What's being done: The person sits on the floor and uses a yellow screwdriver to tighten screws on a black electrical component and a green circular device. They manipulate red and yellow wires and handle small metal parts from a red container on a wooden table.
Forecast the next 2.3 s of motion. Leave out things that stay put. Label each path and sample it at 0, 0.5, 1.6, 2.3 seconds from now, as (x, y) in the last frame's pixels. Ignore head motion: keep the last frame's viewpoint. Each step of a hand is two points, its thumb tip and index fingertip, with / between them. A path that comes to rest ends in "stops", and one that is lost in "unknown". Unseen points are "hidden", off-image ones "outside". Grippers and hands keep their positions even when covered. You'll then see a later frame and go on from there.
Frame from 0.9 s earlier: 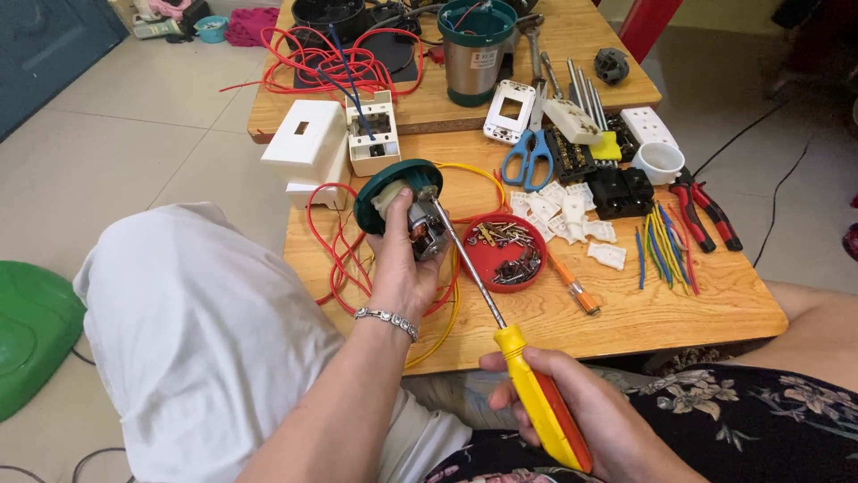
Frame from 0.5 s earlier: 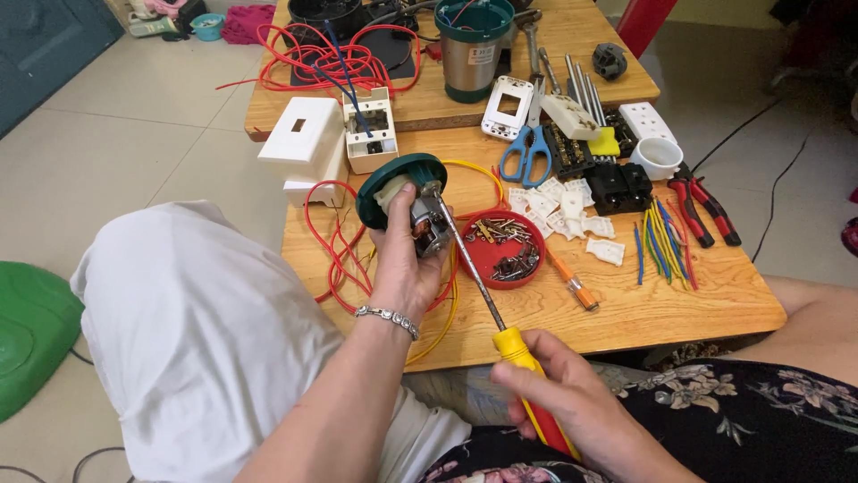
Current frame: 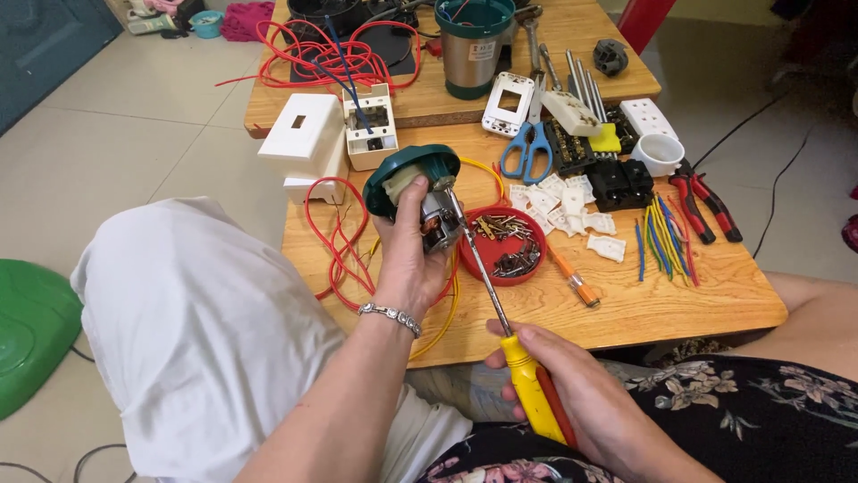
yellow and red screwdriver: (512, 345) (532, 339) (602, 278) (587, 285)
left hand: (420, 185)/(403, 181) (432, 186)/(416, 183) (404, 189)/(447, 201) (393, 186)/(425, 211)
right hand: (527, 328)/(486, 329) (513, 356)/(526, 332) (583, 256)/(585, 264) (566, 268)/(565, 270)

